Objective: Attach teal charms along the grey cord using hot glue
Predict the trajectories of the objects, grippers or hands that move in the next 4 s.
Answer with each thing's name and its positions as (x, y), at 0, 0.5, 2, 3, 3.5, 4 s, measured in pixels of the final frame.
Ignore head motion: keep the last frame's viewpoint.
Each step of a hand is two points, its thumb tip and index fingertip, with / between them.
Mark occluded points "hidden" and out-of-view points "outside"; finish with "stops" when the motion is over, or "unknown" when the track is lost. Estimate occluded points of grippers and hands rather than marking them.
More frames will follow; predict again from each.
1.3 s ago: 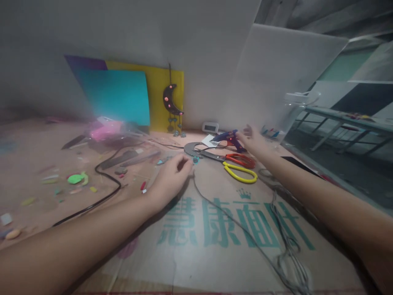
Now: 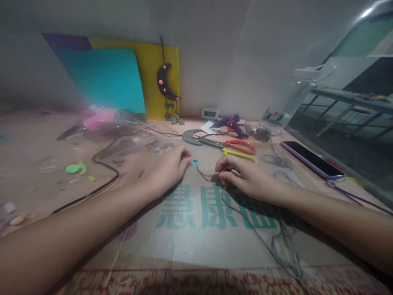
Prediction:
grey cord: (258, 234) (257, 223) (258, 223) (260, 219) stops
smartphone in purple case: (312, 160) (312, 160) (312, 160) (312, 160) (302, 153) (283, 152)
left hand: (191, 158)/(189, 159) (208, 169)/(206, 178) (210, 165)/(214, 179) (208, 177)/(201, 180) stops
right hand: (221, 174)/(219, 174) (224, 151)/(221, 150) (215, 162)/(213, 164) (217, 163)/(213, 150) (298, 158)/(305, 145) (282, 162)/(284, 146)

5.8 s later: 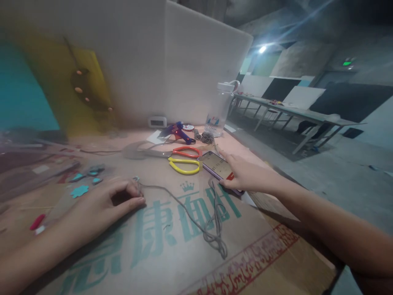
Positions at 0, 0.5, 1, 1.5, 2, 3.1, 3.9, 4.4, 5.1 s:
smartphone in purple case: (220, 169) (222, 155) (226, 149) (231, 151) (226, 143) (237, 157) stops
left hand: (146, 198)/(137, 204) (146, 198)/(135, 205) (145, 201)/(136, 203) (145, 200)/(138, 202) (146, 198)/(138, 200) (138, 188)/(131, 191) (133, 180)/(145, 186) (139, 186)/(139, 187) (135, 187)/(130, 189)
right hand: (221, 182)/(218, 151) (227, 170)/(223, 140) (230, 163)/(227, 134) (233, 161)/(235, 139) (217, 151)/(214, 142) (137, 186)/(137, 186) (141, 179)/(140, 183) (140, 181)/(139, 183) (138, 185)/(136, 186)

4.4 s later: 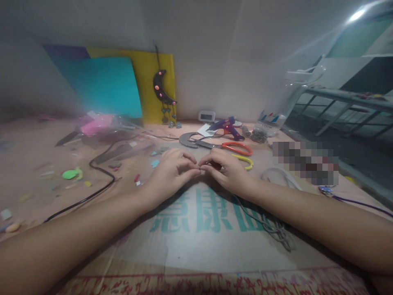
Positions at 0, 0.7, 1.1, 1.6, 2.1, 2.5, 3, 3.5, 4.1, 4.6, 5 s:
left hand: (199, 170)/(198, 171) (197, 170)/(193, 171) (200, 170)/(194, 172) (198, 170)/(194, 171) (196, 169)/(193, 172) (199, 174)/(195, 178) (191, 168)/(186, 160) (192, 165)/(191, 162) (189, 165)/(190, 160) (188, 162)/(189, 158) (194, 164)/(191, 157)
right hand: (202, 166)/(200, 167) (201, 168)/(199, 169) (200, 168)/(200, 171) (201, 168)/(202, 174) (203, 171)/(194, 166) (202, 171)/(198, 173) (209, 153)/(208, 155) (202, 165)/(200, 167) (200, 169)/(199, 171) (200, 169)/(199, 171) (203, 163)/(202, 165)

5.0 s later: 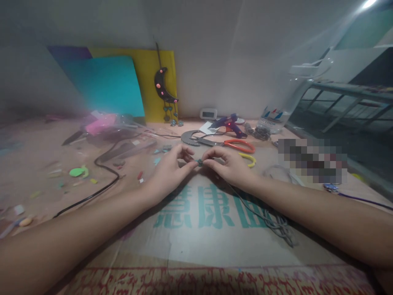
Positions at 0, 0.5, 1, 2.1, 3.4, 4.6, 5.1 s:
left hand: (196, 161)/(193, 155) (200, 160)/(198, 166) (199, 163)/(198, 169) (197, 167)/(196, 171) (195, 161)/(193, 166) (196, 158)/(193, 163) (198, 158)/(196, 163)
right hand: (205, 160)/(204, 163) (207, 157)/(207, 158) (208, 160)/(205, 164) (206, 163)/(202, 165) (204, 162)/(201, 158) (201, 157)/(201, 156) (203, 158)/(200, 155)

